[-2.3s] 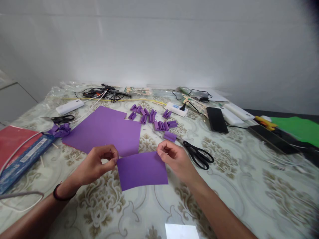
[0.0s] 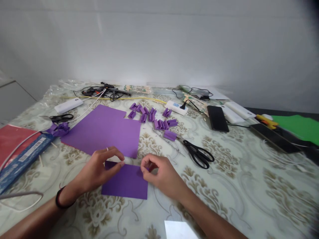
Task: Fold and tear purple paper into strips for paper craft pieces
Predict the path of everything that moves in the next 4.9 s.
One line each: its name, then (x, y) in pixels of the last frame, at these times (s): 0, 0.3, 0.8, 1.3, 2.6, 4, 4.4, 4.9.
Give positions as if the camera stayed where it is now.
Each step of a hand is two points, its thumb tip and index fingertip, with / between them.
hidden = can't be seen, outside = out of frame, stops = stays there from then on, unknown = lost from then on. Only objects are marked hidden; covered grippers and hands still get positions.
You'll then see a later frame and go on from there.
purple paper piece: (126, 181) (125, 192) (133, 180) (139, 165) (121, 164) (139, 199) (145, 204) (148, 214)
purple paper piece: hidden hidden hidden hidden hidden (114, 202) (113, 208) (116, 217)
left hand: (123, 161)/(124, 163) (126, 171)/(129, 175) (115, 166)/(119, 167) (115, 156)/(113, 158) (110, 143)/(120, 149) (120, 166)/(115, 174) (128, 172)/(125, 180) (132, 182)/(129, 190)
right hand: (143, 169)/(143, 172) (139, 176)/(138, 178) (147, 167)/(147, 170) (153, 152)/(154, 154) (144, 159)/(150, 164) (144, 165)/(146, 172) (138, 174)/(142, 179) (135, 185)/(136, 190)

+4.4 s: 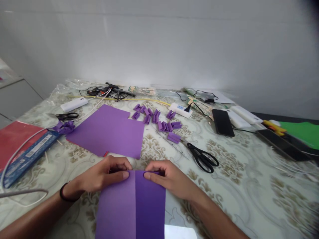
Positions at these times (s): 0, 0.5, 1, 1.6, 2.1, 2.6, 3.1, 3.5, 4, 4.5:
purple paper piece: (149, 205) (152, 215) (152, 218) (148, 219) (149, 218) (147, 185) stops
purple paper piece: (117, 206) (120, 216) (118, 218) (115, 219) (117, 218) (119, 188) (122, 189) (123, 188) (123, 189) (123, 179)
left hand: (133, 172)/(129, 180) (136, 182)/(133, 190) (136, 184)/(131, 194) (137, 183)/(133, 193) (138, 179)/(133, 191) (129, 162)/(135, 151) (131, 169)/(138, 153) (131, 169)/(137, 153) (132, 169)/(137, 153) (127, 180)/(137, 161)
right hand: (142, 175)/(146, 180) (139, 186)/(140, 190) (138, 188)/(139, 191) (137, 189)/(142, 193) (137, 185)/(142, 192) (148, 161)/(149, 166) (154, 159)/(157, 167) (155, 160)/(158, 168) (156, 166)/(163, 173) (158, 171)/(165, 181)

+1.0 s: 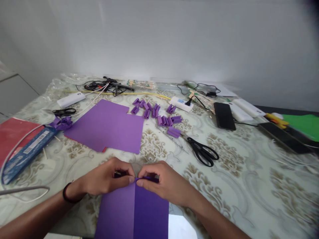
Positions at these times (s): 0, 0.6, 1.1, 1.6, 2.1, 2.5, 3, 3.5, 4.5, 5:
purple paper piece: (151, 211) (147, 213) (148, 212) (146, 180) (147, 180) (147, 180) (148, 181) (148, 181) (149, 182) (151, 182)
purple paper piece: (117, 212) (114, 213) (116, 212) (119, 182) (122, 183) (122, 183) (122, 183) (122, 173) (119, 171) (119, 173)
left hand: (135, 178)/(130, 188) (136, 178)/(132, 188) (137, 174)/(132, 186) (128, 157)/(134, 146) (130, 164)/(137, 149) (130, 164)/(137, 148) (131, 164)/(136, 148) (127, 175)/(136, 156) (137, 210)/(135, 171) (139, 212)/(135, 170)
right hand: (137, 183)/(138, 186) (136, 183)/(141, 188) (136, 180)/(141, 186) (148, 156)/(148, 161) (153, 154)/(156, 162) (154, 155)/(158, 163) (156, 161)/(162, 167) (157, 166)/(164, 175) (159, 178)/(166, 188) (161, 187)/(168, 197)

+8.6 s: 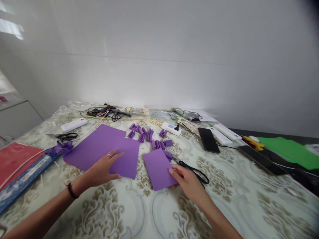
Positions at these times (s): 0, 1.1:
purple paper sheet: (121, 157) (114, 193)
left hand: (119, 175)/(123, 154) (121, 204)/(118, 215)
right hand: (169, 168)/(167, 170) (141, 204)/(141, 211)

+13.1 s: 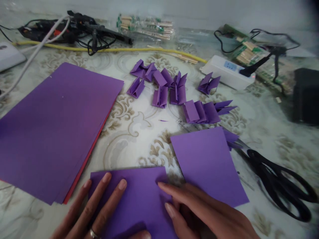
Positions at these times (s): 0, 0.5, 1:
purple paper sheet: hidden (133, 204) (133, 197)

